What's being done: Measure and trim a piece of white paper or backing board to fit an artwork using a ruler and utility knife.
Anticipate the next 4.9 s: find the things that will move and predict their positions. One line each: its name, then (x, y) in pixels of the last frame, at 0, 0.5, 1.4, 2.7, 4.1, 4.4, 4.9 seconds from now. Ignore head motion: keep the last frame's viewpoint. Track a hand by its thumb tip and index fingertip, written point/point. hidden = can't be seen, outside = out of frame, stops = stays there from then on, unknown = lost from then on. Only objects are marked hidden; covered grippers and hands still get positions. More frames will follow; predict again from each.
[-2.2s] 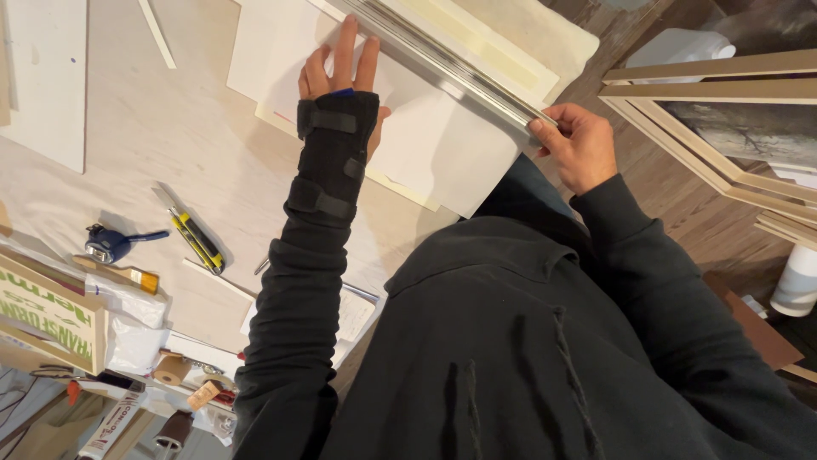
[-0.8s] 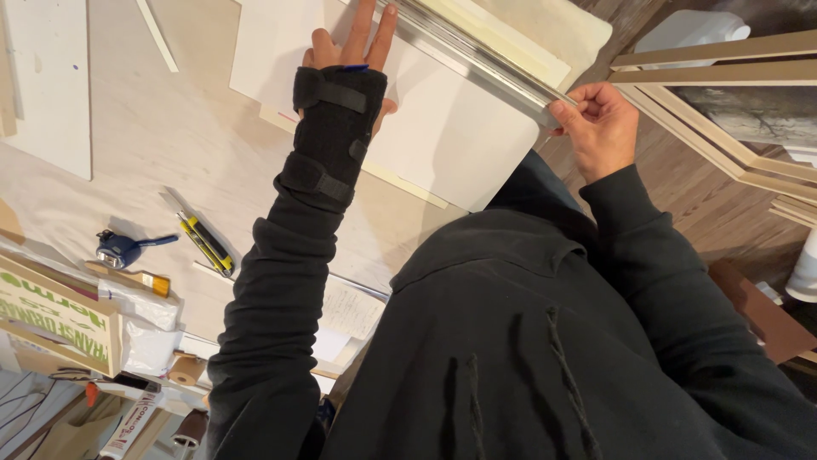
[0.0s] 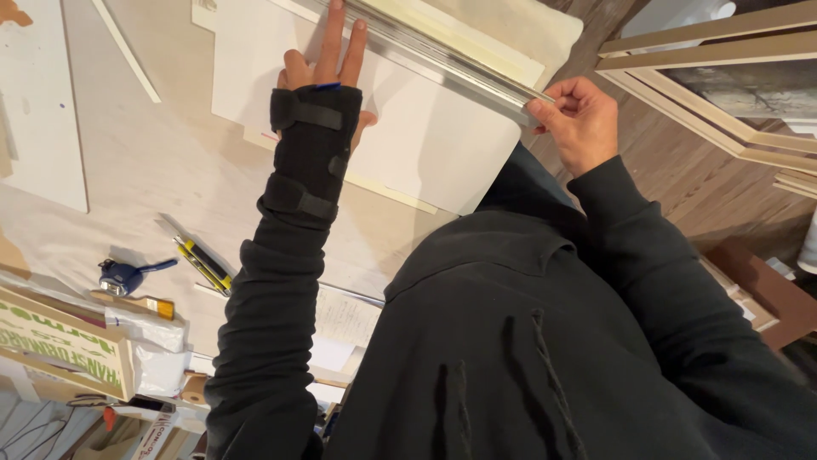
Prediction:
long metal ruler: (411, 47) (413, 46) (409, 47) (450, 52) (365, 92) (372, 101) (381, 91)
yellow and black utility knife: (202, 263) (202, 263) (202, 263) (202, 263) (620, 66) (594, 81) outside
left hand: (367, 115)/(358, 18) (372, 119)/(357, 19) (373, 119)/(358, 19) (220, 134)/(195, 127) (337, 91)/(263, 54) (348, 93)/(259, 51) (370, 100)/(265, 60)
right hand: (535, 102)/(545, 98) (535, 103)/(547, 99) (538, 102)/(547, 97) (626, 81)/(613, 103) (582, 62)/(568, 62) (564, 80)/(551, 83) (423, 43)/outside

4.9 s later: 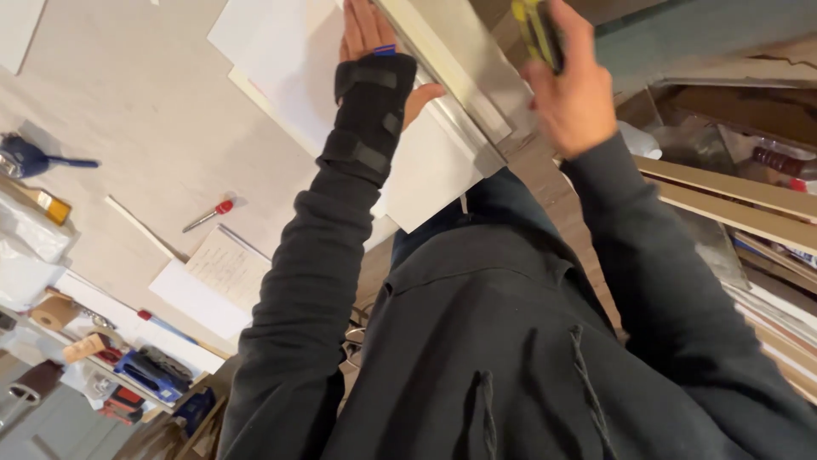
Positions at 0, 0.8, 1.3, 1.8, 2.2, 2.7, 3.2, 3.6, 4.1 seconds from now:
long metal ruler: (431, 87) (464, 119) (454, 105) (445, 94) (436, 67) stops
yellow and black utility knife: (539, 28) hidden hidden (421, 15) (458, 51) (487, 94) (516, 129) (528, 147) (535, 155)
right hand: (545, 66)/(561, 19) (397, 28)/(391, 4) (398, 3)/outside (415, 39)/outside (455, 82)/(436, 37) (490, 127)/(470, 86) (524, 164)/(504, 122) (541, 181)/(526, 138) (548, 191)/(534, 147)

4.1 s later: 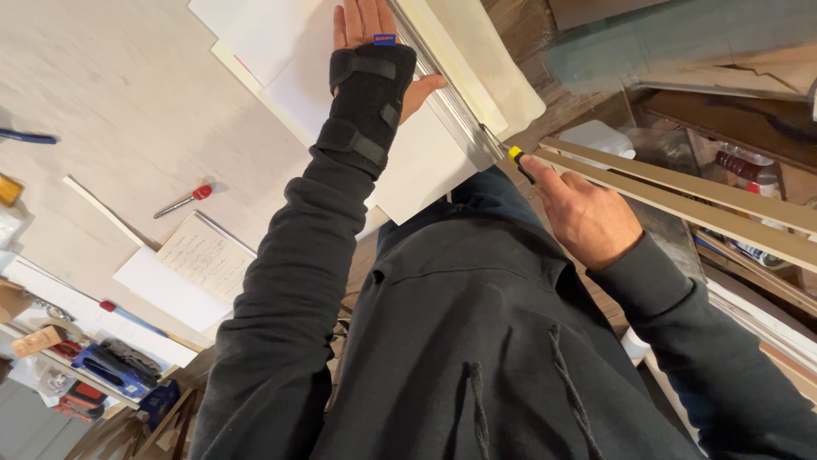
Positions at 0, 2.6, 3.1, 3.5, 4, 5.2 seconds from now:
long metal ruler: (424, 64) (409, 95) (401, 53) (422, 58) (428, 59) (415, 65)
yellow and black utility knife: (520, 160) hidden (422, 41) (494, 126) (518, 155) (499, 77)
right hand: (538, 197)/(527, 154) (405, 19)/(409, 14) (457, 85)/(440, 42) (517, 175)/(505, 129) (537, 197)/(529, 155) (492, 100)/(521, 82)

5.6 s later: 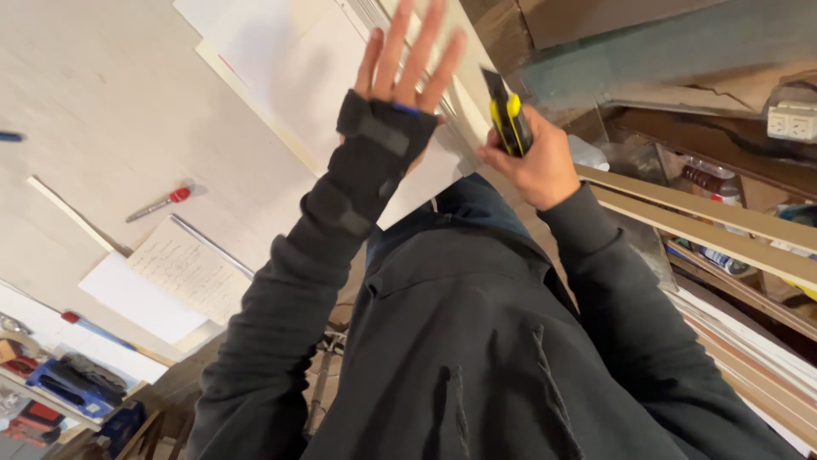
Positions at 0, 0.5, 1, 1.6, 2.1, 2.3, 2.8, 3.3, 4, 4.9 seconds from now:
long metal ruler: (370, 19) (370, 19) (370, 19) (450, 45) (469, 29) (470, 33) (171, 43) (41, 49) (47, 51) (47, 51)
yellow and black utility knife: (508, 119) (466, 183) (283, 204) (308, 204) stops
overlapping white paper sheets: (313, 83) (313, 83) (313, 83) (313, 83) (386, 35) (379, 37) (407, 58) (407, 58) (435, 63) (480, 150)
thin cream paper strip: hidden (367, 241) (23, 372) outside stops
left hand: (444, 119)/(442, 25) (335, 248)/(333, 248) (116, 281)/(103, 278) (389, 129)/(398, 90) (412, 119)/(424, 86) (418, 127)/(423, 83) (220, 75)/(217, 65) (59, 102)/(25, 82) outside (407, 155)/(410, 157)
right hand: (484, 146)/(507, 134) (455, 214)/(465, 197) (295, 227)/(306, 205) (520, 151)/(544, 144) (526, 152)/(536, 148) (530, 162)/(525, 158) (416, 223)/(406, 201) (514, 185)/(512, 190) (510, 170)/(509, 170) (527, 192)/(525, 166)

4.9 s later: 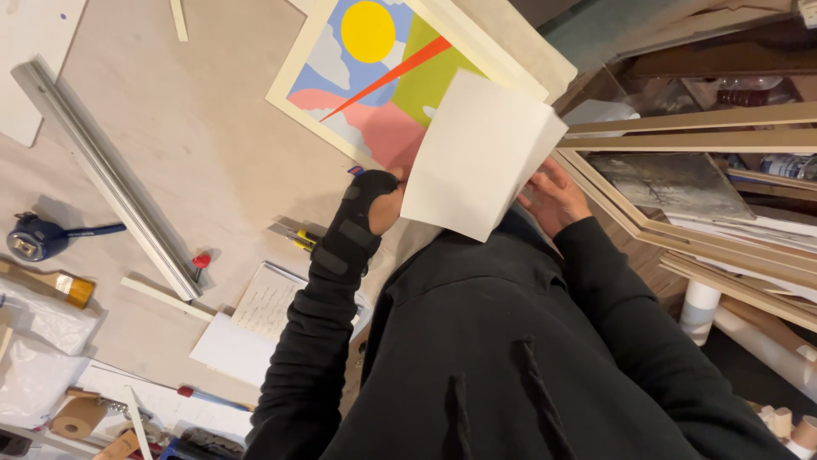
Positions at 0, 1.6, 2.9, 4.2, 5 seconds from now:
overlapping white paper sheets: (479, 153) (526, 183) (566, 201) (359, 126) (350, 109)
colorful art print with cream border: (389, 79) (389, 79) (373, 44) (431, 67) (431, 67)
left hand: (410, 178)/(415, 178) (454, 139)/(458, 116) outside (260, 132)/(246, 99) (237, 107)/(221, 71)
right hand: (539, 178)/(533, 152) (574, 206)/(576, 188) (610, 224)/(615, 211) (379, 85)/(372, 50) (406, 67)/(412, 42)

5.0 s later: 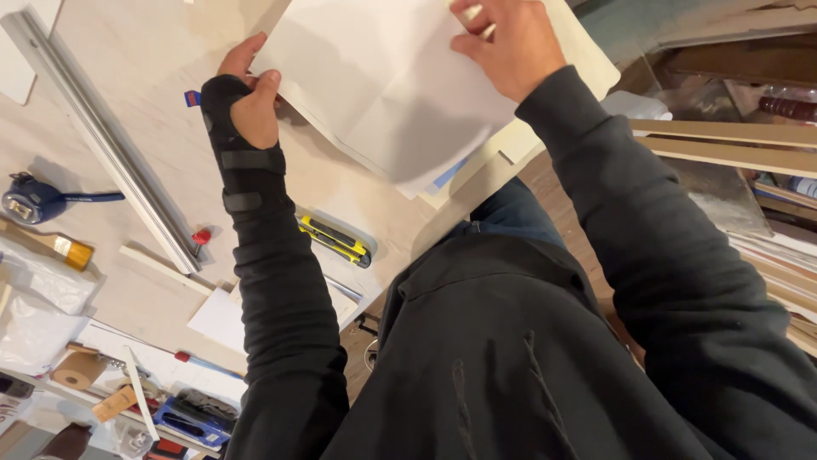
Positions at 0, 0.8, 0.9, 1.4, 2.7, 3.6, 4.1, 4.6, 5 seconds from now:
overlapping white paper sheets: (389, 83) (409, 98) (406, 94) (411, 92) stops
left hand: (271, 74)/(257, 35) (252, 71)/(249, 45) (252, 69)/(249, 43) (260, 61)/(258, 49) (262, 56)/(264, 52) stops
right hand: (453, 40)/(462, 14) (509, 91)/(518, 82) (509, 91)/(520, 82) (510, 83)/(523, 74) stops

